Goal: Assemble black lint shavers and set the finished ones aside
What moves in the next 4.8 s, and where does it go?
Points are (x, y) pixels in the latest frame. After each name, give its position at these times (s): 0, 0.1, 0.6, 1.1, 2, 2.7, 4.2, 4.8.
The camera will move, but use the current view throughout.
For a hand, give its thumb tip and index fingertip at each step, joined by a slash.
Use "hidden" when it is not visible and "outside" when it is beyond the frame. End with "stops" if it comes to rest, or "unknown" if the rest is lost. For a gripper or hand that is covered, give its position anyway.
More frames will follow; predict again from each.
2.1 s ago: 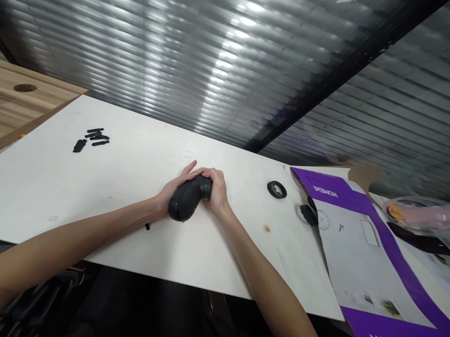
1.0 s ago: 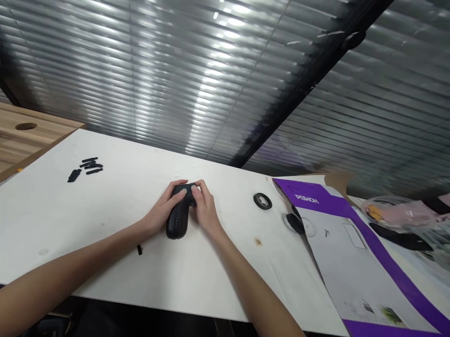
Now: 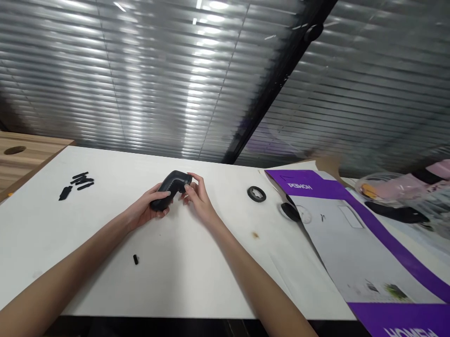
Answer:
black lint shaver: (170, 188) (170, 187) (172, 189) (173, 190) (172, 190) (170, 191) (179, 208) (175, 195)
left hand: (172, 192)/(172, 191) (172, 193)/(172, 191) (173, 200)/(177, 189) (174, 199)/(177, 187) (172, 192)/(175, 190) (168, 206)/(173, 195) (179, 205)/(181, 196) (174, 208)/(167, 188)
right hand: (186, 183)/(187, 175) (184, 184)/(186, 175) (188, 181)/(186, 180) (192, 178)/(187, 181) (190, 182)/(188, 183) (182, 196)/(189, 176) (180, 190)/(175, 186) (183, 185)/(187, 191)

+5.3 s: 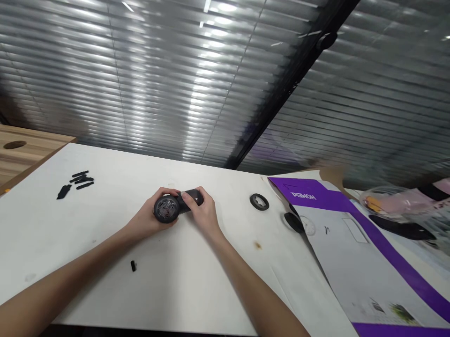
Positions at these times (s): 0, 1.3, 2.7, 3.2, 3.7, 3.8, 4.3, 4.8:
black lint shaver: (176, 204) (173, 195) (163, 199) (149, 196) (153, 198) (153, 198) (156, 197) (152, 196)
dark translucent lint container: (193, 198) (203, 192) (210, 194) (209, 195) stops
left hand: (177, 218)/(177, 196) (175, 209)/(172, 187) (173, 197)/(165, 181) (159, 196)/(161, 179) (160, 202)/(164, 180) (160, 202)/(165, 181) (162, 201)/(162, 194) (154, 183)/(156, 191)
right hand: (183, 191)/(192, 201) (203, 180)/(206, 185) (209, 183)/(209, 186) (207, 183)/(207, 186) stops

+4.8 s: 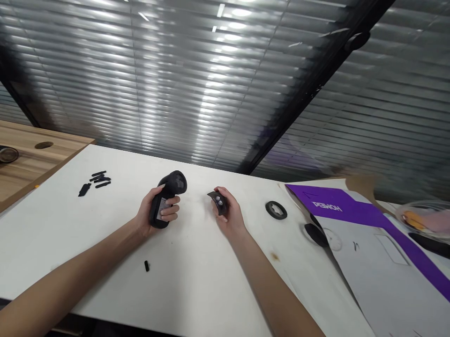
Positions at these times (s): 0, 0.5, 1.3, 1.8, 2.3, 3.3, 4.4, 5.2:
black lint shaver: (165, 198) (163, 199) (168, 205) (182, 198) (182, 196) (188, 205) (186, 208) (183, 198)
dark translucent lint container: (219, 202) (218, 202) (217, 202) (213, 200) (211, 197) (204, 206) (199, 214) hidden
left hand: (167, 185)/(168, 194) (161, 192)/(161, 197) (166, 197)/(174, 201) (185, 200)/(182, 189) (185, 199)/(184, 191) (176, 189)/(186, 188) (176, 187)/(186, 184) (176, 198)/(181, 179)
right hand: (217, 189)/(217, 192) (217, 189)/(217, 192) (218, 188)/(217, 191) (218, 192)/(215, 190) (215, 189)/(212, 188) (193, 203)/(195, 196) (185, 220)/(189, 203) (197, 199)/(192, 201)

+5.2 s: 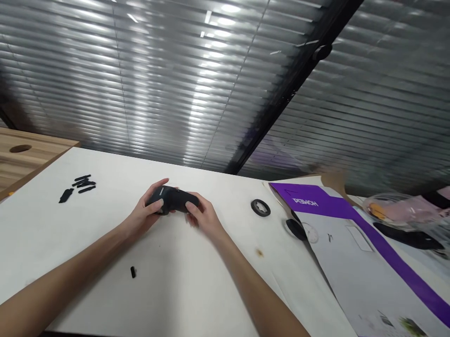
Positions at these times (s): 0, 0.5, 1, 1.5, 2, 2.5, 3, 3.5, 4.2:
black lint shaver: (171, 199) (173, 202) (176, 205) (179, 211) (177, 212) (178, 211) (177, 207) (171, 198) (169, 199)
black battery cover: (188, 199) (189, 195) (189, 194) (193, 199) (197, 201) (203, 196) (207, 194) stops
left hand: (164, 199)/(169, 181) (173, 212)/(180, 204) (178, 225)/(181, 197) (176, 231)/(185, 199) (176, 231)/(184, 200) (176, 232)/(186, 199) (177, 228)/(183, 197) (177, 215)/(175, 201) (175, 212)/(173, 204)
right hand: (185, 200)/(181, 202) (187, 201)/(188, 183) (190, 195)/(187, 194) (187, 196)/(191, 200) (191, 194)/(197, 206) (198, 188)/(196, 190) (202, 187)/(202, 187) (199, 189)/(204, 190) (201, 188)/(206, 191)

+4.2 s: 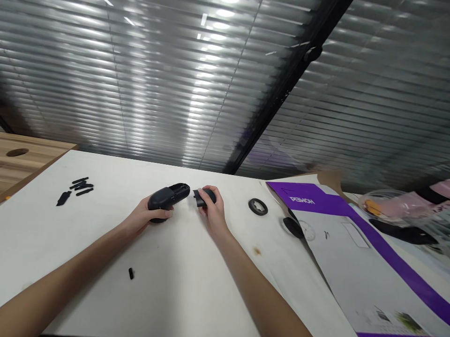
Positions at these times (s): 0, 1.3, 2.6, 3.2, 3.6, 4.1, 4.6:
black lint shaver: (167, 199) (174, 208) stops
black battery cover: (205, 197) (205, 195) (209, 202) (202, 210) (201, 211) (196, 216) (196, 215)
left hand: (173, 212)/(171, 205) (176, 231)/(183, 198) (176, 227)/(180, 193) (166, 220)/(178, 190) stops
right hand: (198, 188)/(204, 191) (198, 189)/(200, 187) (203, 198)/(199, 188) (199, 207)/(184, 197) (197, 208)/(183, 197) (194, 211)/(179, 197) (195, 211)/(181, 193)

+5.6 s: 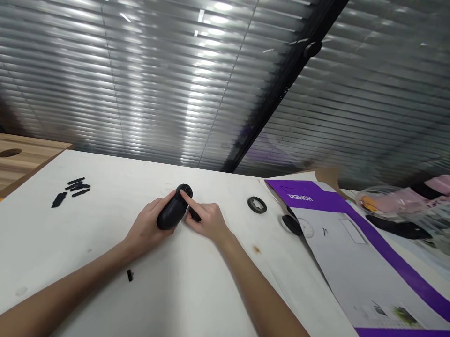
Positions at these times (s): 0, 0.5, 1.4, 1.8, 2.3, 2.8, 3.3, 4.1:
black lint shaver: (174, 209) (174, 210) (172, 205) (175, 209) (178, 217) (177, 216) (177, 217) (175, 224)
black battery cover: (195, 213) (195, 212) (202, 203) (209, 193) (202, 200) (202, 202) (194, 207) (189, 218)
left hand: (170, 221)/(176, 190) (171, 221)/(176, 190) (175, 223)/(173, 190) (177, 227)/(178, 194) (177, 236)/(184, 202) (178, 236)/(184, 204) (178, 235)/(184, 205) (175, 241)/(187, 213)
right hand: (192, 211)/(180, 191) (191, 211)/(182, 188) (196, 204)/(190, 187) (205, 186)/(205, 177) (194, 194)/(195, 194) (198, 192)/(196, 196) (183, 204)/(187, 202) (182, 204)/(174, 212)

